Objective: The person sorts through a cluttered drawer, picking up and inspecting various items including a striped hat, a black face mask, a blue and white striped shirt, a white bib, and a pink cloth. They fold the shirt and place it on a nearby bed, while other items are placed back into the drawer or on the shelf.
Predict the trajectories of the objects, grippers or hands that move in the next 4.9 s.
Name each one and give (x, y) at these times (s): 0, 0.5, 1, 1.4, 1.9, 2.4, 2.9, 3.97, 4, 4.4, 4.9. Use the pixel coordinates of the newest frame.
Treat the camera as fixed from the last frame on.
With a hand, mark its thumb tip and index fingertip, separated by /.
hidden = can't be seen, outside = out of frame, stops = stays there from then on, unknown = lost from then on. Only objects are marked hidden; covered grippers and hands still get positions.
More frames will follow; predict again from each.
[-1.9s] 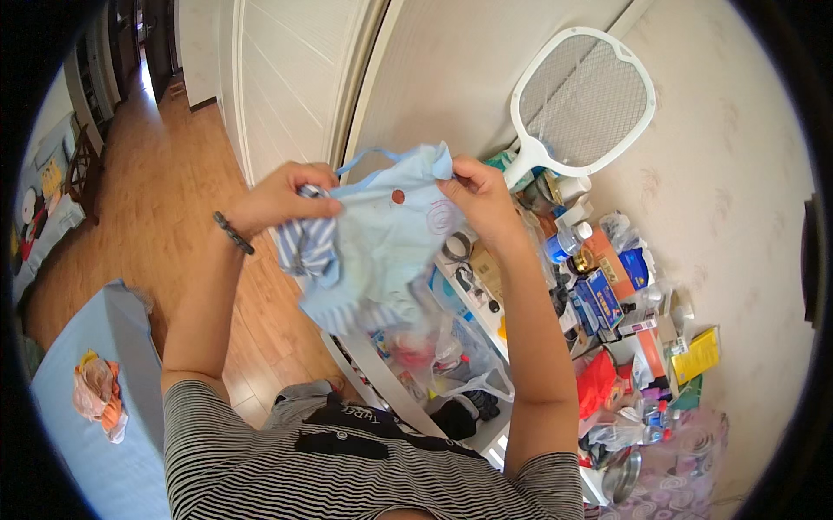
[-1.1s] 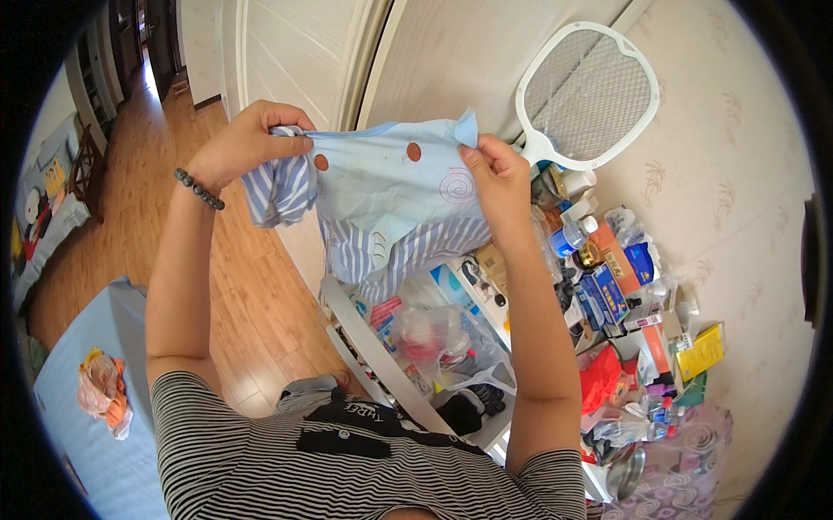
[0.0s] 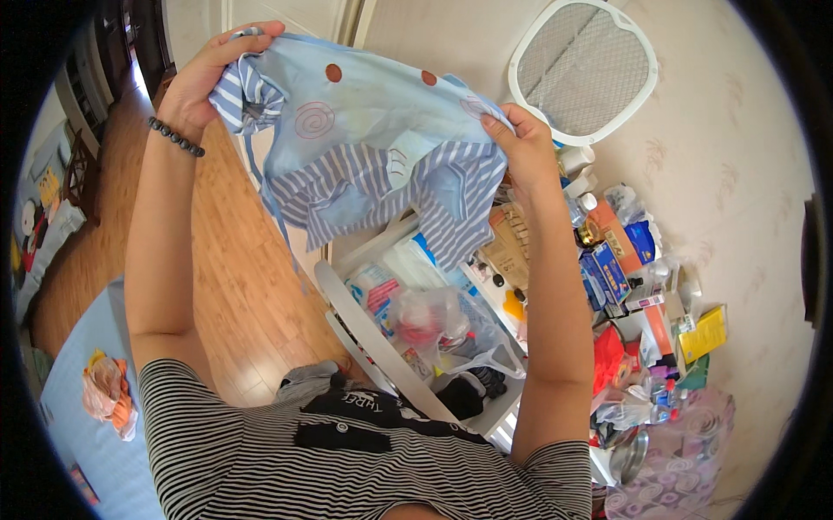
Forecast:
light blue striped child's smock: (381, 149) (396, 148) (397, 152) (405, 170) (396, 165) (389, 161) (375, 229) (390, 280) (388, 281) (387, 283) (417, 295)
translucent plastic bag: (432, 325) (432, 325) (432, 325) (432, 325) (432, 325) (432, 325) (432, 325) (417, 328) (417, 329) (464, 354) (449, 343)
left hand: (263, 36)/(282, 27) (259, 46)/(279, 24) (259, 46)/(279, 34) (258, 54)/(289, 51) (262, 63)/(276, 48) (262, 59)/(281, 41) (332, 221)/(342, 198) (372, 257)/(380, 230) (370, 260)/(379, 232) (367, 262)/(376, 230) (403, 276)/(420, 241)
right hand: (481, 120)/(477, 119) (491, 124)/(487, 106) (497, 125)/(493, 100) (502, 122)/(500, 92) (497, 144)/(495, 115) (496, 144)/(496, 121) (404, 201)/(403, 183) (438, 340)/(437, 338) (438, 339)/(437, 336) (461, 347)/(460, 346) (556, 319)/(551, 322)

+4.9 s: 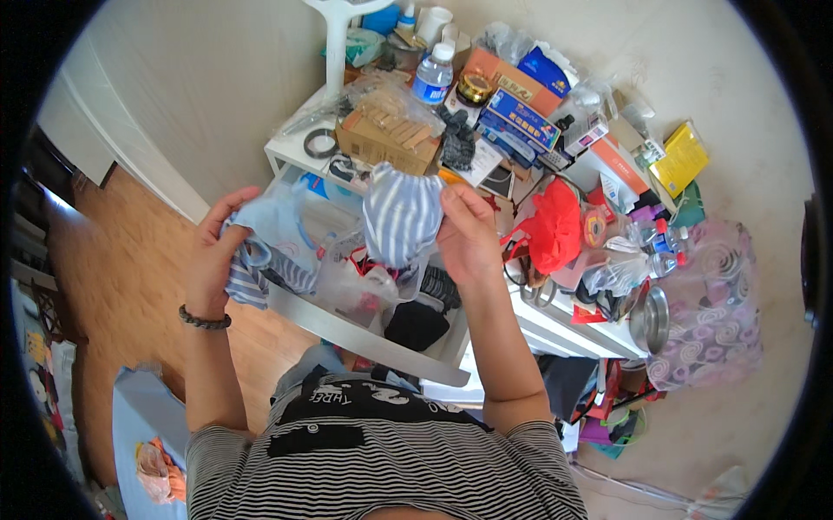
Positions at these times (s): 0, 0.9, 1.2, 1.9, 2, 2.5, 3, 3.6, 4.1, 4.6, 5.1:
light blue striped child's smock: (276, 240) (179, 288) (139, 322) (165, 515) outside (216, 515) hidden hidden hidden hidden hidden
blue and white striped sleeve cover: (401, 214) (131, 245) (89, 318) hidden hidden hidden hidden hidden hidden hidden hidden
translucent plastic bag: (362, 279) (362, 279) (362, 279) (362, 279) (362, 279) (362, 279) (362, 279) (379, 272) (351, 255) (347, 252) (340, 240)
white bib with red heart: hidden hidden hidden hidden hidden hidden hidden (373, 279) (353, 268) (334, 256) (351, 237)
left hand: (246, 230)/(249, 188) (130, 268)/(127, 237) (84, 325)/(89, 319) outside outside (235, 433)/(238, 433) (200, 317)/(202, 308) (350, 294)/(345, 279) (375, 281)/(375, 261) (307, 285)/(303, 287) (324, 272)/(320, 260)
right hand: (443, 194)/(439, 199) (143, 226)/(137, 224) (145, 322)/(135, 304) (143, 341)/(145, 340) (145, 345)/(147, 345) (156, 356)/(158, 355) (234, 383)/(229, 378) (412, 279)/(422, 243) (387, 247)/(382, 230) (361, 268)/(356, 247) (364, 241)/(365, 245)

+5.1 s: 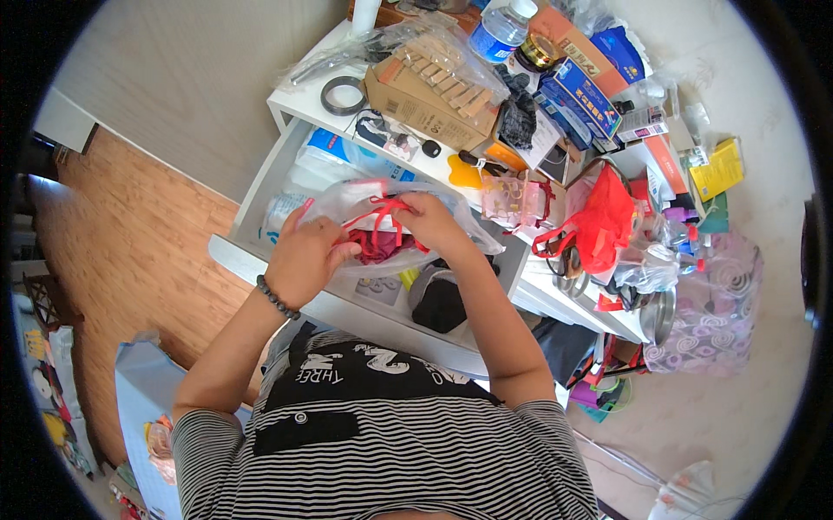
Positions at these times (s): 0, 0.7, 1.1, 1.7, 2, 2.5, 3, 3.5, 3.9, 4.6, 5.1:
translucent plastic bag: (377, 227) (381, 274) stops
white bib with red heart: (380, 211) (385, 212) (393, 199) (316, 211) (327, 211) (358, 211) (356, 211) (349, 209) (338, 212) (346, 200) (345, 182)
left hand: (350, 257)/(343, 240) (328, 172)/(329, 174) (316, 153)/(320, 148) (303, 176)/(325, 155) (328, 193)/(340, 161) (253, 150)/(297, 135) (269, 170)/(261, 121) (261, 209)/(250, 137) (253, 221)/(235, 154) (258, 209)/(246, 156) (268, 205)/(261, 164)
right hand: (393, 213)/(392, 215) (428, 223)/(419, 189) (460, 179)/(458, 163) (364, 273)/(359, 251) (425, 205)/(437, 174) (437, 196)/(445, 173) (460, 194)/(461, 157) (445, 211)/(461, 162) (452, 218)/(470, 163) (482, 193)/(490, 167) (440, 215)/(468, 153)

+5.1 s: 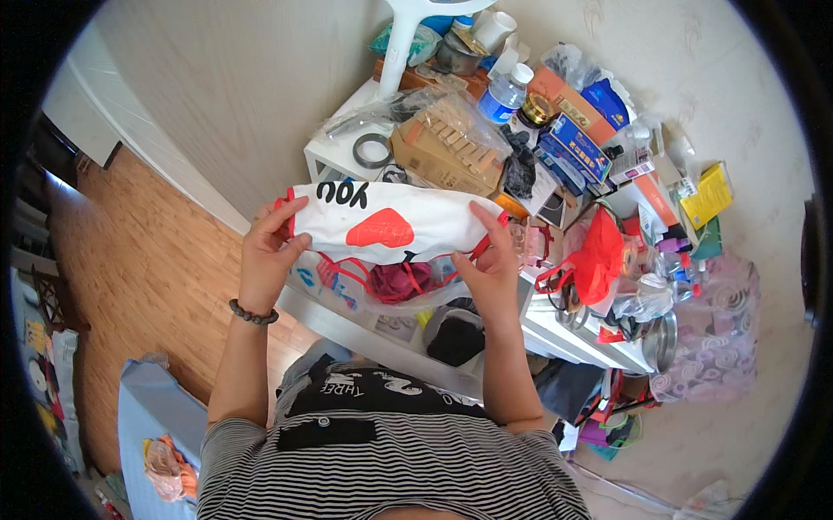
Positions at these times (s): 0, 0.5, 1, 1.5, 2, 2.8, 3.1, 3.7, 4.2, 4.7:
translucent plastic bag: (404, 289) (404, 289) (404, 289) (419, 273) (419, 275) (421, 275) (414, 273) (431, 318) stops
white bib with red heart: (384, 224) (427, 249) (432, 226) (484, 265) (428, 270) (436, 297) (440, 311) stops
pink cloth sleeve cover: (398, 281) (398, 281) (398, 281) (398, 281) (398, 281) (397, 272) (397, 268) (418, 256) (394, 235) (400, 226)
left hand: (309, 240)/(306, 205) (341, 266)/(348, 230) (362, 215)/(382, 208) (397, 286)/(412, 243) (364, 273)/(380, 252) (350, 277)/(372, 251) (349, 264)/(371, 242) (391, 248)/(392, 239) (347, 216)/(372, 208) (367, 228)/(377, 209)
right hand: (455, 256)/(478, 204) (473, 236)/(480, 223) (420, 281)/(415, 245) (467, 274)/(465, 241) (437, 273)/(438, 267) (395, 296)/(391, 284) (417, 286)/(411, 274) (427, 262)/(426, 257) (389, 301)/(390, 293) (430, 303)/(421, 295)

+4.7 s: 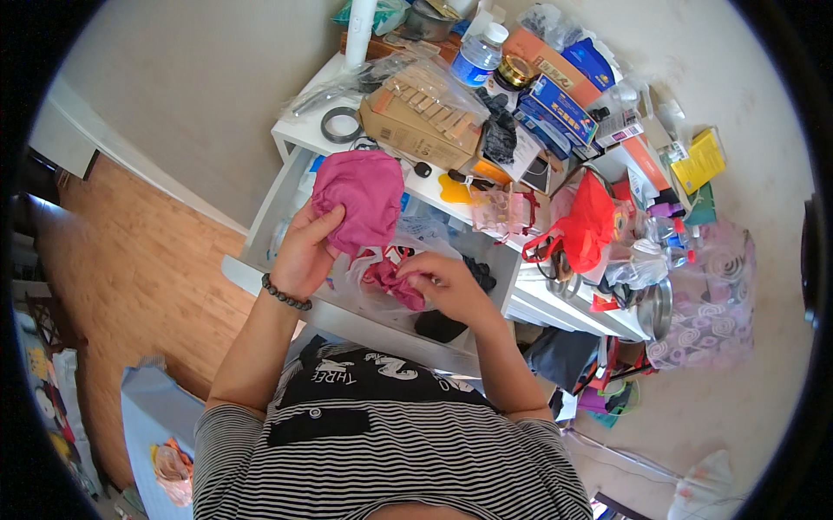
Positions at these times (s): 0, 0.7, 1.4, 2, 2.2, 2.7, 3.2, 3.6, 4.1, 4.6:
pink cloth sleeve cover: (358, 199) (409, 216) (396, 222) (381, 208) (400, 201) (421, 193) (418, 184) (401, 222) (396, 193) (436, 204)
pink cloth sleeve cover: (394, 282) (412, 250) (411, 251) (403, 227) (404, 236) (413, 240) (410, 235) (492, 215) (403, 232) (409, 257)
left hand: (339, 204)/(349, 183) (393, 247)/(388, 202) (375, 250)/(378, 202) (355, 215)/(378, 194) (365, 224)/(382, 195) (364, 216)/(375, 204) (361, 211)/(373, 205) (360, 206)/(381, 195) (375, 220)/(386, 192) (386, 242)/(389, 210)
right hand: (413, 279)/(403, 271) (439, 228)/(438, 218) (462, 217)/(461, 211) (436, 233)/(443, 197) (428, 230)/(432, 198) (456, 221)/(447, 202) (460, 214)/(452, 198) (544, 217)/(551, 212) (428, 244)/(447, 193) (427, 242)/(434, 222)

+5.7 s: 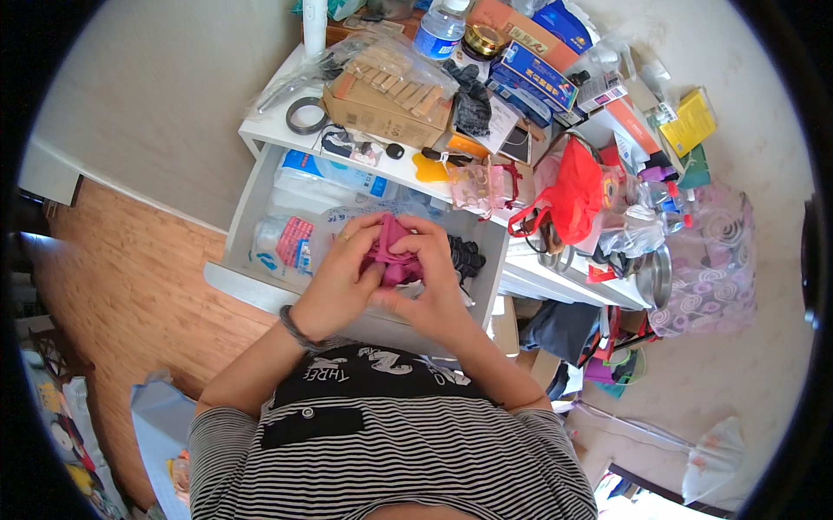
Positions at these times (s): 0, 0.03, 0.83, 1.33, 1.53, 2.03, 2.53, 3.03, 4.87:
translucent plastic bag: (351, 231) (351, 231) (384, 236) (372, 243) (381, 241) (415, 285) (392, 295) (366, 287) (378, 272)
white bib with red heart: (387, 279) (387, 279) (387, 279) (392, 249) (404, 242) hidden hidden hidden hidden
pink cloth sleeve cover: (391, 247) (392, 250) (362, 253) (345, 255) (348, 235) hidden hidden hidden hidden
pink cloth sleeve cover: (397, 264) (398, 267) (368, 262) (352, 259) (351, 241) hidden hidden hidden hidden
left hand: (367, 264)/(385, 228) (372, 275)/(388, 231) (347, 287)/(345, 268) (303, 257)/(303, 233) (302, 254)/(295, 244) (388, 284)/(399, 247) (394, 266)/(393, 268) (367, 263)/(378, 271) (371, 265)/(380, 250)
right hand: (384, 283)/(398, 252) (390, 280)/(401, 254) (358, 266)/(356, 231) (454, 247)/(449, 223) (470, 256)/(474, 234) (442, 273)/(446, 250) (415, 285)/(416, 259) (388, 279)/(384, 255) (409, 263)/(410, 252)

